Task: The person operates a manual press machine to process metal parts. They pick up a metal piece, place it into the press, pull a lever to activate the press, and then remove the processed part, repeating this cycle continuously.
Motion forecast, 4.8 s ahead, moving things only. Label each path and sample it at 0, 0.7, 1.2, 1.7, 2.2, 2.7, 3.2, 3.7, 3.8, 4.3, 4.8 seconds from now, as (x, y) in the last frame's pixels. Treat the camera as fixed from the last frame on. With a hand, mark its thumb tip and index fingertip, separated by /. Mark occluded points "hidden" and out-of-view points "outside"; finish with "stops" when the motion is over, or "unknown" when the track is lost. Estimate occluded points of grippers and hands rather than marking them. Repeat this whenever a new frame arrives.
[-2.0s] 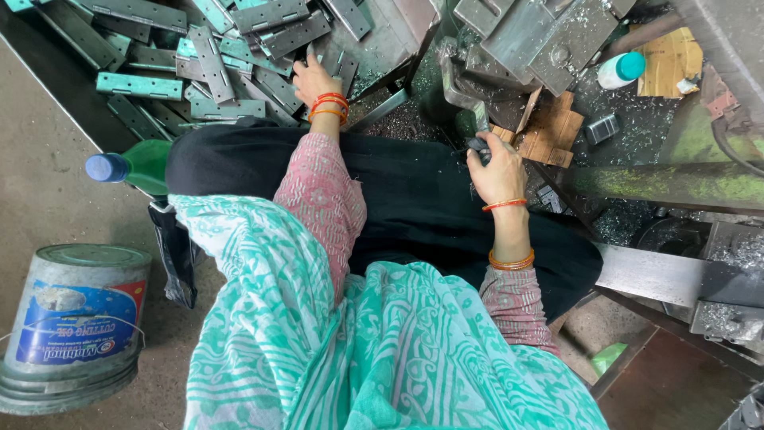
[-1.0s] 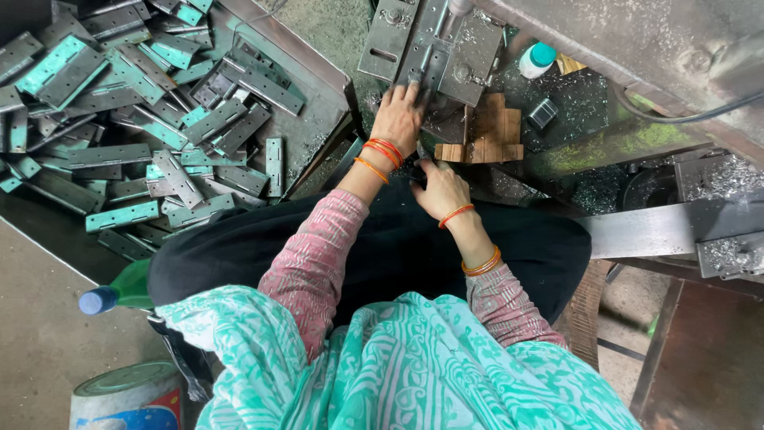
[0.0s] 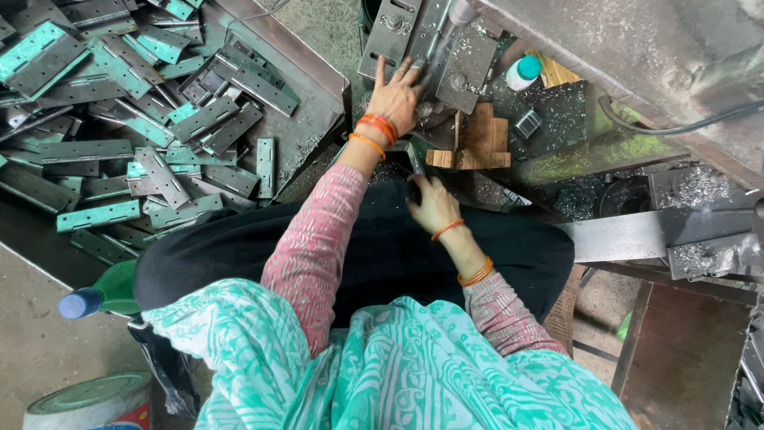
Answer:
press lever with black knob: (414, 188) (412, 195) (413, 178) (411, 161) (415, 186) (413, 153) (411, 195) (411, 159) (404, 155) (405, 158) (426, 171)
steel hinge: (426, 50) (436, 44) (433, 38) (432, 26) (440, 18) (437, 22) (439, 27) (433, 30) (426, 39) (410, 82) (431, 80)
left hand: (410, 108)/(421, 84) (417, 79)/(415, 72) (421, 69)/(419, 61) (417, 64)/(417, 57) (432, 38)/(428, 37) (421, 58)/(421, 48) (425, 56)/(425, 49) (417, 66)/(412, 62) (407, 81)/(402, 76) (391, 116)/(389, 104) (385, 90)/(392, 79)
right hand: (409, 200)/(413, 177) (403, 210)/(407, 189) (406, 199)/(415, 176) (406, 178)/(416, 160) (407, 202)/(411, 183) (412, 168)/(420, 148) (404, 200)/(406, 181) (406, 167)/(416, 153) (405, 170)/(415, 154) (399, 166)/(409, 156) (453, 102)/(451, 99)

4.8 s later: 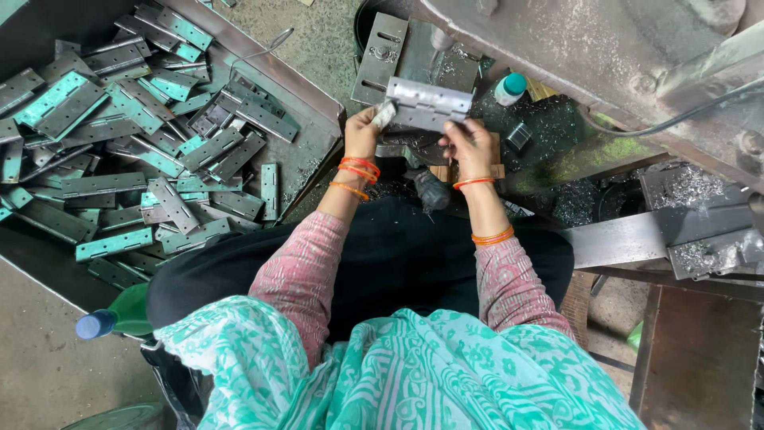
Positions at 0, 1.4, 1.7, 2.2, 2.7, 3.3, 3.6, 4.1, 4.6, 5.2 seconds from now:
press lever with black knob: (427, 189) (408, 193) (408, 219) (414, 196) (413, 189) (410, 205) (413, 190) (409, 216) (398, 195) (398, 196)
steel hinge: (427, 106) (417, 93) (418, 92) (424, 84) (427, 73) (426, 58) (430, 57) (418, 62) stops
steel hinge: (270, 191) (270, 191) (270, 191) (270, 191) (270, 191) (270, 191) (270, 191) (270, 191) (258, 188) (274, 171)
left hand: (387, 117)/(392, 107) (401, 127)/(400, 118) (399, 128)/(400, 116) (406, 114)/(406, 103) (407, 107)/(407, 98) (411, 98)/(414, 77) (413, 96)/(412, 86) (390, 111)/(390, 87) (276, 190)/(261, 178) (281, 182)/(276, 165)
right hand: (449, 125)/(447, 122) (408, 207)/(414, 187) (404, 232)/(405, 207) (413, 210)/(420, 188) (410, 204)/(416, 184) (405, 217)/(407, 196) (413, 201)/(416, 183) (404, 223)/(408, 199) (391, 199)/(396, 183) (392, 199)/(396, 185)

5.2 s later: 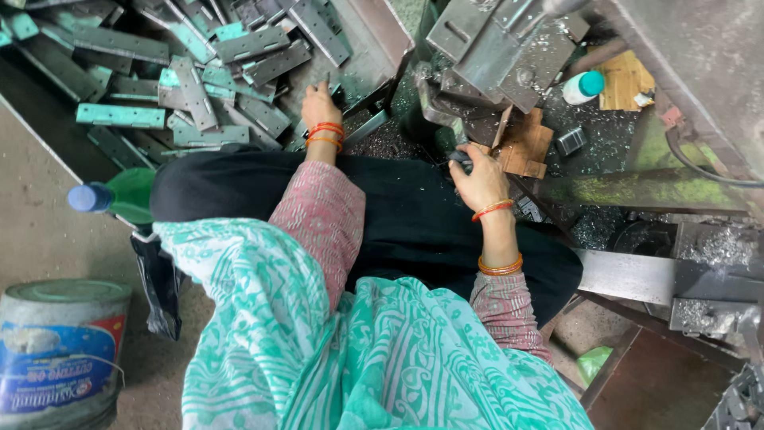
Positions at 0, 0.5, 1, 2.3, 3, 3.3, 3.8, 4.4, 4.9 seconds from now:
press lever with black knob: (461, 160) (473, 163) (472, 159) (465, 165) (467, 163) (455, 182) (466, 169) (476, 172) (485, 178)
steel hinge: (325, 90) (514, 60) (520, 45) (530, 22) (538, 13) (548, 13) (517, 46) (498, 73) (529, 69)
left hand: (324, 103)/(325, 83) (463, 66)/(473, 40) (469, 93)/(508, 66) (491, 58)/(494, 48) (506, 50)/(507, 36) (509, 46)/(508, 37) (463, 98)/(468, 81) (451, 87)/(455, 69) (471, 61)/(470, 28)
right hand: (451, 161)/(459, 147) (460, 169)/(470, 153) (458, 171)/(474, 153) (452, 178)/(463, 157) (456, 177)/(464, 159) (438, 194)/(446, 175) (453, 175)/(460, 161) (474, 147)/(486, 131) (549, 95)/(564, 87)

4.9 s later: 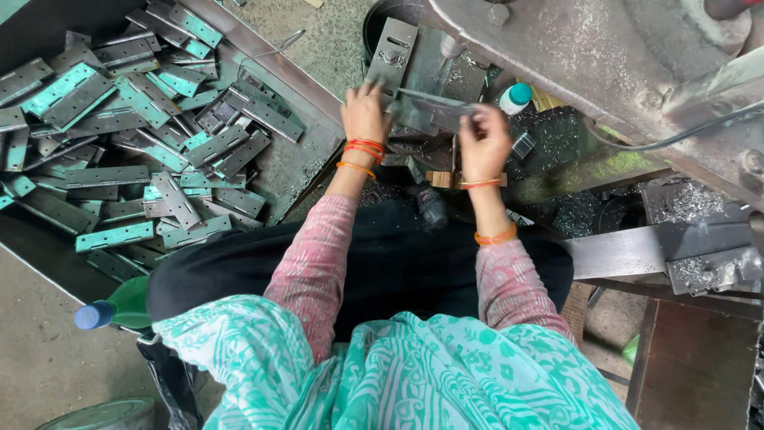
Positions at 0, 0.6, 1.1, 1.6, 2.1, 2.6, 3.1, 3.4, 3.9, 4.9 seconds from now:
press lever with black knob: (431, 205) (410, 196) (406, 195) (412, 199) (413, 204) (408, 216) (411, 217) (410, 209) (405, 207) (403, 205)
steel hinge: (430, 110) (419, 105) (423, 92) (430, 79) (432, 74) (431, 71) (434, 61) (425, 61) stops
steel hinge: (216, 146) (216, 146) (216, 146) (216, 146) (216, 146) (216, 146) (216, 146) (216, 146) (213, 154) (289, 161)
left hand: (391, 114)/(383, 89) (396, 133)/(402, 119) (403, 120)/(403, 116) (411, 110)/(413, 98) (414, 110)/(417, 91) (413, 117)/(415, 100) (415, 99)/(418, 84) (334, 138)/(312, 110) (244, 155)/(236, 149) (291, 178)/(286, 156)
right hand: (460, 124)/(468, 115) (407, 211)/(411, 190) (403, 216)/(410, 189) (407, 202)/(419, 174) (405, 201)/(416, 179) (399, 222)/(406, 202) (402, 231)/(404, 210) (406, 215)/(408, 196) (401, 211)/(404, 193) (399, 209)/(400, 192)

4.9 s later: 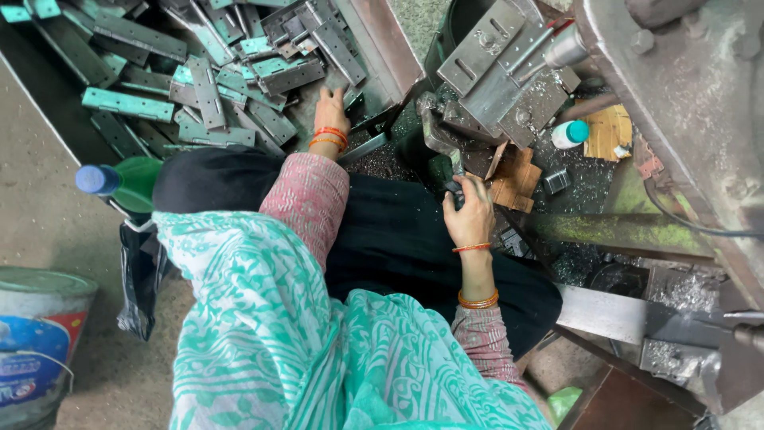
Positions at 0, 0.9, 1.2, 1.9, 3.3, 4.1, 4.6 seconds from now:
press lever with black knob: (455, 191) (464, 189) (459, 187) (447, 206) (453, 200) (456, 194) (461, 186)
steel hinge: (344, 98) (509, 91) (514, 82) (531, 75) (539, 53) (549, 46) (514, 104)
left hand: (337, 116)/(341, 91) (467, 140)/(502, 112) (465, 130)/(502, 104) (490, 100)/(498, 84) (505, 81)/(504, 76) (517, 68)/(516, 59) (462, 126)/(471, 112)
right hand: (448, 193)/(456, 176) (452, 200)/(465, 177) (446, 203)/(474, 169) (438, 211)/(454, 189) (443, 207)/(455, 186) (444, 205)/(456, 185) (449, 195)/(462, 178)

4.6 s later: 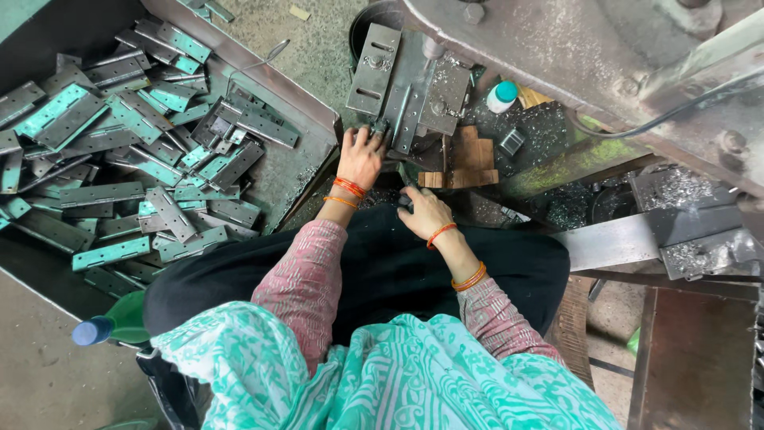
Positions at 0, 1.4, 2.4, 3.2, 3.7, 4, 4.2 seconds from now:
press lever with black knob: (406, 199) (405, 206) (410, 218) (408, 209) (409, 205) (407, 224) (404, 222)
steel hinge: (403, 117) (409, 108) (413, 101) (417, 78) (421, 72) (423, 65) (416, 66)
left hand: (381, 151)/(383, 137) (393, 140)/(397, 125) (397, 132)/(401, 113) (409, 107)/(409, 103) (410, 102)/(407, 96) (411, 99)/(412, 87) (382, 114)/(384, 93)
right hand: (399, 211)/(405, 192) (404, 220)/(409, 196) (406, 227)/(407, 206) (402, 219)/(406, 202) (406, 215)/(409, 197) (399, 234)/(401, 216) (399, 231)/(403, 207)

